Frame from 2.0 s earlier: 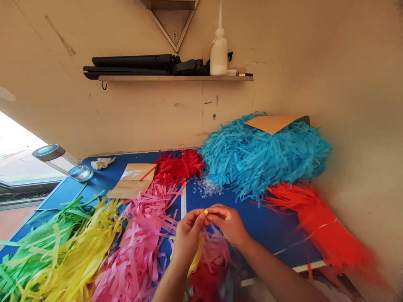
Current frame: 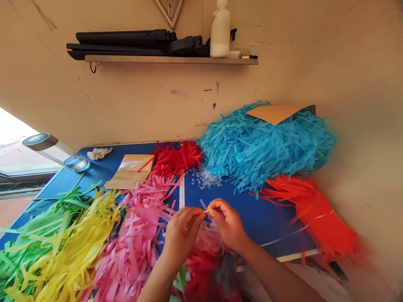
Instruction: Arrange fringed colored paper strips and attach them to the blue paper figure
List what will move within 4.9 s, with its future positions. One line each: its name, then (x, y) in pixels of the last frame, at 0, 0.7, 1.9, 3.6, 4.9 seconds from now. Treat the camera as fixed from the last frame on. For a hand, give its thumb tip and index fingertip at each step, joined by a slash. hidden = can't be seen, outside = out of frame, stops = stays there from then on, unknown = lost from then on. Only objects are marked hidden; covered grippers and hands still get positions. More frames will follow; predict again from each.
yellow fringed paper tassel: (205, 213) (209, 216) (203, 223) (205, 238) (206, 245)
thin white string: (295, 232) (295, 232) (283, 234) (291, 238) (262, 222)
left hand: (203, 214)/(205, 216) (207, 217)/(208, 221) (216, 218)/(214, 218) (218, 235)/(218, 232) (221, 233)/(211, 230)
right hand: (211, 209)/(209, 213) (213, 213)/(215, 219) (216, 213)/(215, 216) outside (224, 229)/(218, 230)

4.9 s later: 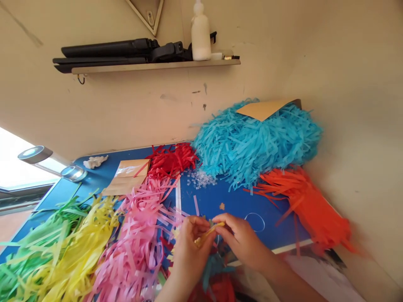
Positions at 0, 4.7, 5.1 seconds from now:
green fringed paper sheet: (41, 242) (176, 209) (201, 199)
thin white string: (252, 216) (238, 232) (238, 232)
left hand: (214, 229)/(204, 227) (169, 186)/(163, 191) (201, 220)/(209, 196)
right hand: (216, 225)/(211, 227) (216, 180)/(203, 178) (230, 186)/(222, 181)

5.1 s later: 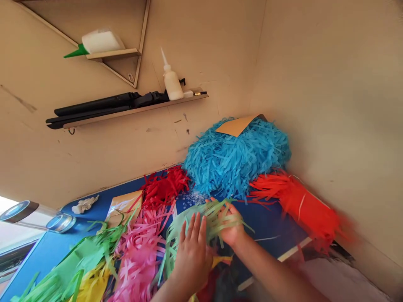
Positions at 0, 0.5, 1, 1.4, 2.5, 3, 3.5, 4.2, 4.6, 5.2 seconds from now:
green fringed paper sheet: (198, 222) (209, 224) (208, 227) (204, 224) (210, 221) (205, 225) (204, 222) stops
left hand: (202, 245)/(205, 217) (198, 237)/(208, 225) (199, 240)/(207, 228) (192, 234)/(194, 232) (194, 230)/(198, 224) (200, 239)/(202, 233) (195, 228)/(196, 231) (192, 223)/(193, 222) (199, 228)/(198, 227) (192, 226)/(194, 229)
right hand: (224, 202)/(215, 199) (253, 194)/(246, 191) (219, 231)/(211, 231) (214, 218)/(217, 222) (220, 209)/(219, 206) (212, 225)/(214, 229) (212, 221)/(212, 223) (214, 212)/(216, 209) (205, 220)/(210, 224) (212, 216)/(214, 217)

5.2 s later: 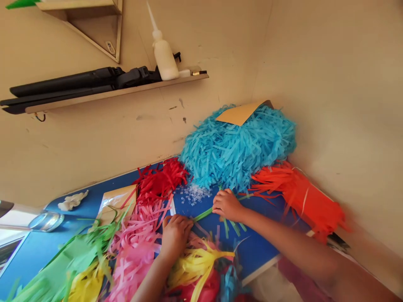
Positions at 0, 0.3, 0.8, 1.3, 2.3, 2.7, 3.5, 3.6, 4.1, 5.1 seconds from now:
left hand: (191, 223)/(193, 225) (191, 222)/(191, 225) (190, 221)/(194, 219) (197, 222)/(199, 222) (192, 225)/(196, 223) (189, 228)/(195, 225) (192, 221)/(191, 224) (191, 223)/(197, 219) (199, 223)/(201, 222) (185, 225)/(193, 220)
right hand: (212, 211)/(214, 212) (212, 210)/(214, 209) (213, 208)/(214, 207) (204, 212)/(208, 216) (211, 213)/(211, 214) (214, 211)/(215, 213) (216, 209)/(218, 210) (216, 208)/(217, 209) (203, 219)/(206, 221) (188, 220)/(193, 229)

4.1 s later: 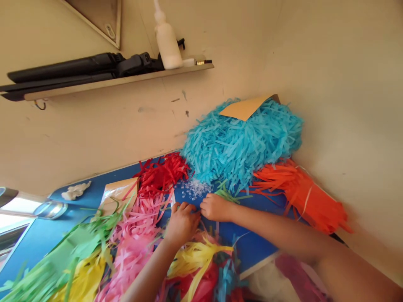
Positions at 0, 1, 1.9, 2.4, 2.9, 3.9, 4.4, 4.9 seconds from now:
green fringed paper sheet: (200, 213) (200, 216) (196, 274) (192, 259) (158, 284) (183, 255) (192, 260) (194, 281)
left hand: (198, 216)/(201, 216) (185, 218)/(193, 213) (182, 262)/(185, 255) (187, 260)/(192, 260) (143, 251)/(143, 247) (193, 238)/(196, 238) (198, 244)/(201, 243) (203, 247)/(202, 241)
right hand: (203, 213)/(206, 215) (188, 214)/(193, 223) (181, 255)/(183, 251) (194, 259)/(196, 260) (203, 197)/(200, 197) (200, 234)/(203, 229) (205, 237)/(205, 236) (206, 243)/(209, 242)

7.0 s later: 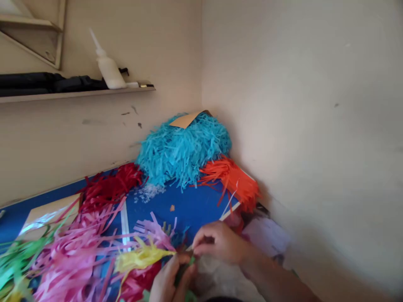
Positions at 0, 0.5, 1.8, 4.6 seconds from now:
yellow fringed paper tassel: (142, 258) (142, 258) (142, 258) (167, 279)
green fringed paper sheet: (188, 277) outside outside outside
thin white string: (190, 249) (241, 231) outside hidden
bunch of red, pink and blue paper tassels: (144, 277) (144, 277) (144, 277) outside
left hand: (195, 265)/(194, 266) (181, 256)/(177, 256) outside outside/(145, 301)
right hand: (195, 252)/(196, 252) (359, 218)/(363, 212) outside (169, 292)/(182, 287)

